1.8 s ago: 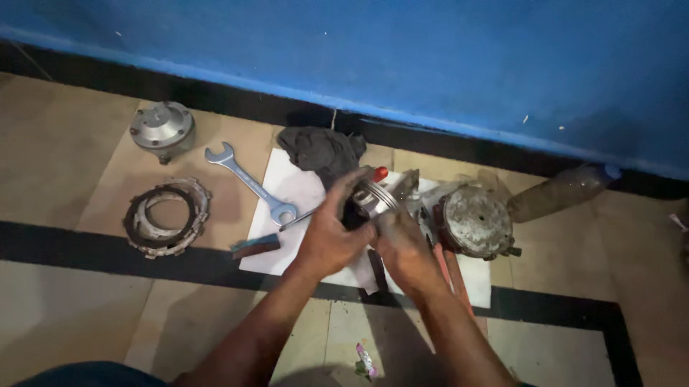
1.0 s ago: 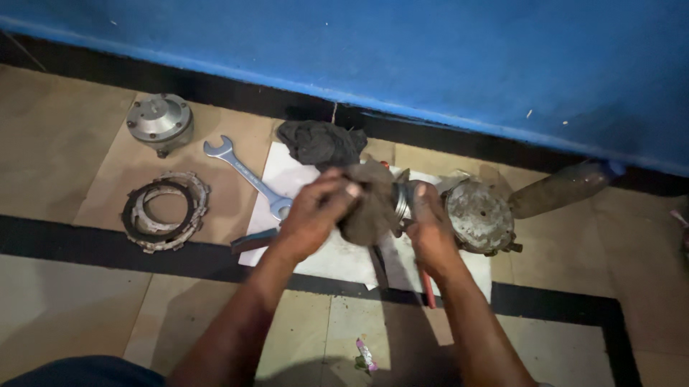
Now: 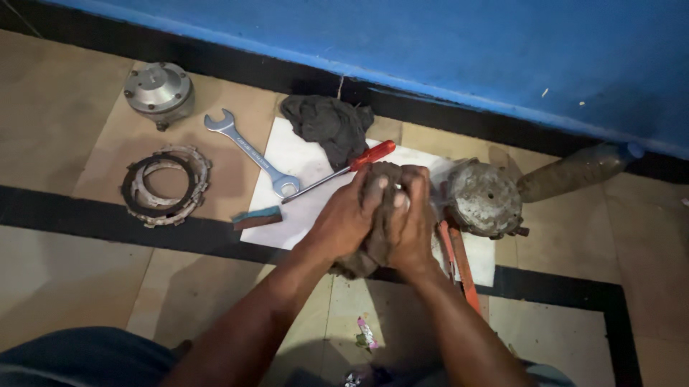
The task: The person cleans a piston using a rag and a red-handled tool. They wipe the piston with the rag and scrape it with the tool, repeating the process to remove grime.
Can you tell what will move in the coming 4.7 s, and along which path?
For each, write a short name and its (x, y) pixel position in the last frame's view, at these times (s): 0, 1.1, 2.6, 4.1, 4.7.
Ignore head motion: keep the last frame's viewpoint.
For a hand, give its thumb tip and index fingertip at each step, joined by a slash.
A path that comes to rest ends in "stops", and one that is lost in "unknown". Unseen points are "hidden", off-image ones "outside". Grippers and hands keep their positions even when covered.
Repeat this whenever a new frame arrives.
silver metal piston: hidden (442, 194) (355, 204) (353, 190) (353, 189)
brown rag: (374, 224) (295, 244) (279, 197) stops
red-orange hacksaw blade: (463, 263) hidden (464, 269) (388, 274) (378, 272)
left hand: (381, 184)/(369, 167) (338, 184)/(343, 161) (355, 227)/(358, 178) (358, 207)/(343, 167) (353, 209)/(344, 170)
right hand: (398, 194)/(394, 172) (495, 202)/(454, 168) (456, 249)/(469, 259) (375, 255)/(385, 206) (371, 267)/(384, 220)

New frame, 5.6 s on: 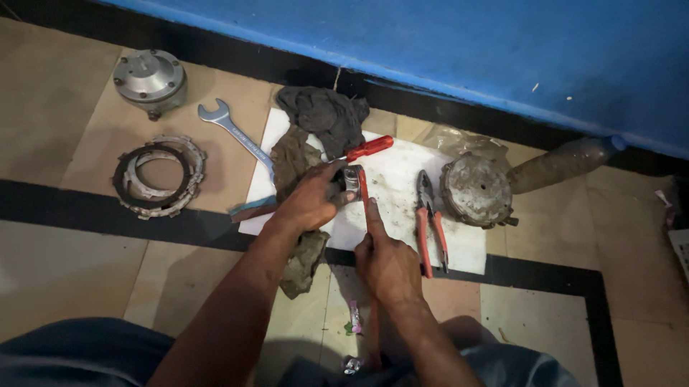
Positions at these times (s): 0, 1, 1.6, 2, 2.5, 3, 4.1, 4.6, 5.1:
red-orange hacksaw blade: (370, 263) (366, 250) (377, 277) (372, 271) (364, 236) (359, 232) (356, 248) (362, 260) (376, 247)
right hand: (367, 243)/(374, 199) (359, 222)/(370, 174) (369, 244)/(373, 200) (366, 240)/(370, 198) (357, 203)/(365, 155) (353, 208)/(364, 160) (358, 227)/(363, 177) (359, 236)/(363, 235) (381, 204)/(387, 180)

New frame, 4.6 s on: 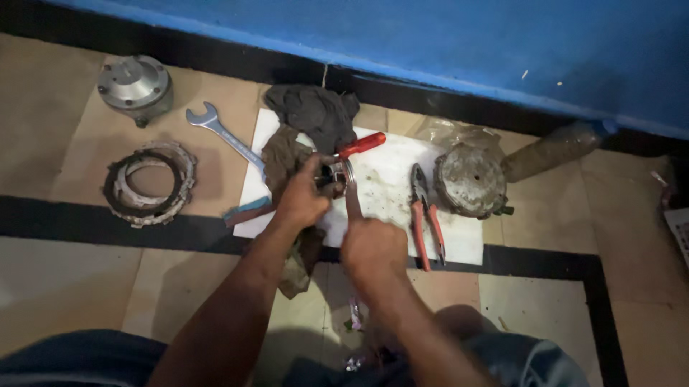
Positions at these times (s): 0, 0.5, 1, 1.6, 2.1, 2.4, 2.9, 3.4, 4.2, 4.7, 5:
red-orange hacksaw blade: (358, 256) (372, 242) (383, 270) (377, 265) (381, 278) (387, 273) (379, 273) (376, 273) (361, 227) (363, 214) (377, 266)
left hand: (340, 189)/(334, 163) (341, 191)/(335, 163) (342, 188)/(334, 163) (345, 194)/(338, 169) (350, 199)/(341, 161) (350, 196)/(344, 158) (345, 196)/(338, 158) (348, 200)/(336, 163) (343, 204)/(337, 161) (345, 204)/(340, 166) (345, 188)/(323, 155)
right hand: (355, 232)/(359, 231) (375, 199)/(380, 175) (371, 237)/(370, 200) (369, 228)/(364, 186) (375, 244)/(375, 206) (378, 239)/(380, 201) (370, 238)/(371, 202) (369, 238)/(370, 200) (355, 193)/(361, 146) (356, 183)/(359, 142) (368, 249)/(365, 196)

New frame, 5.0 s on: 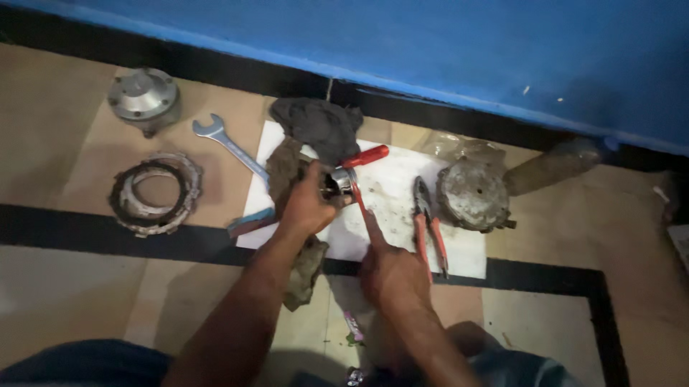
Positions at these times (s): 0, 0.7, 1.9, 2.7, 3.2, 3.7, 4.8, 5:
red-orange hacksaw blade: (379, 277) (382, 282) (385, 280) hidden hidden (391, 238) (403, 238) (403, 238)
left hand: (348, 199)/(326, 166) (349, 203)/(331, 164) (354, 200)/(326, 162) (345, 210)/(333, 164) (350, 199)/(335, 169) (344, 184)/(322, 159) (349, 193)/(330, 166) (349, 192)/(329, 166)
right hand: (370, 261)/(367, 207) (369, 245)/(369, 198) (373, 254)/(373, 206) (369, 233)/(367, 192) (372, 255)/(375, 206) (375, 233)/(388, 184) (428, 268)/(438, 245) (415, 293)/(421, 268)

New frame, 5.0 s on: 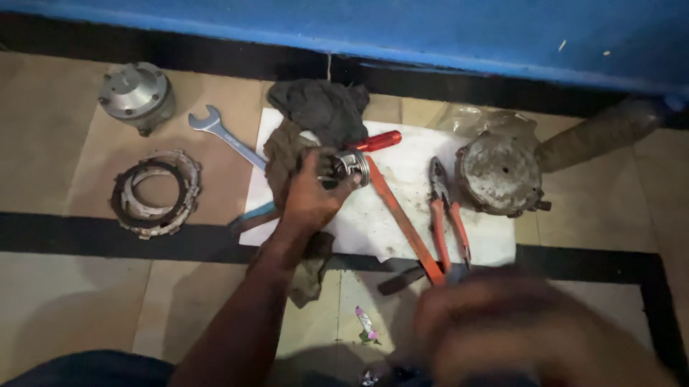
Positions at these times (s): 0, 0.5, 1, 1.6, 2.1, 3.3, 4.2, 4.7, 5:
red-orange hacksaw blade: (408, 229) (408, 229) (415, 236) (424, 251) (399, 274) (379, 249) (392, 275) (386, 237) (394, 267)
left hand: (356, 181)/(333, 153) (357, 180)/(329, 154) (357, 190)/(339, 157) (361, 199)/(347, 163) (348, 195)/(340, 158) (358, 188)/(345, 167) (345, 176)/(333, 158) (360, 192)/(352, 171) (356, 184)/(343, 166)
right hand: (425, 298)/(432, 267) (424, 269)/(432, 256) (388, 203)/(401, 192) (404, 208)/(418, 169) (382, 229)/(380, 193) (368, 207)/(368, 185) (377, 227)/(377, 202) (374, 194)/(376, 174) (383, 225)/(383, 201)

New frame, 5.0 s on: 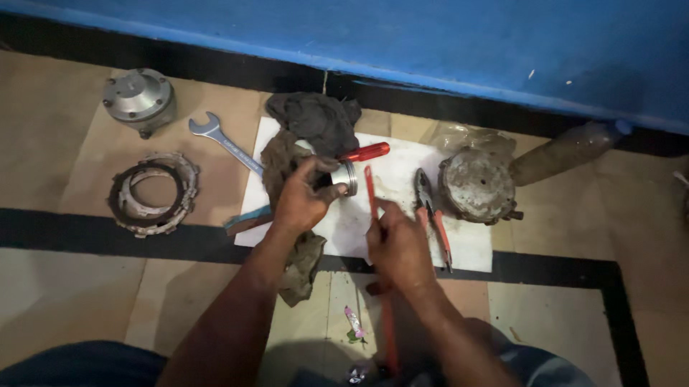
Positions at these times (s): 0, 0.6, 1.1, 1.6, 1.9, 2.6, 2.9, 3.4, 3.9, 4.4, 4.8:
silver metal piston: (340, 180) (339, 179) (340, 179) (340, 179) (339, 178) (341, 177) (336, 181) (341, 184) (351, 187) (335, 172) (322, 178)
red-orange hacksaw blade: (381, 267) (377, 266) (376, 264) (376, 259) (378, 261) (378, 262) (375, 251) (370, 233) (385, 261) (383, 246) (368, 248)
left hand: (348, 189)/(336, 172) (350, 193)/(339, 174) (351, 191)/(341, 172) (352, 188)/(342, 167) (353, 187)/(341, 168) (352, 188)/(342, 169) (352, 189)/(342, 168) (354, 195)/(346, 172) (362, 196)/(333, 170) (298, 158)/(315, 141) (287, 151)/(316, 150)
right hand: (372, 227)/(373, 205) (364, 226)/(365, 203) (366, 226)/(365, 206) (365, 218)/(366, 194) (365, 221)/(366, 198) (367, 225)/(364, 204) (355, 193)/(355, 182) (366, 205)/(360, 182) (378, 224)/(378, 196) (373, 231)/(376, 196) (356, 242)/(369, 193)

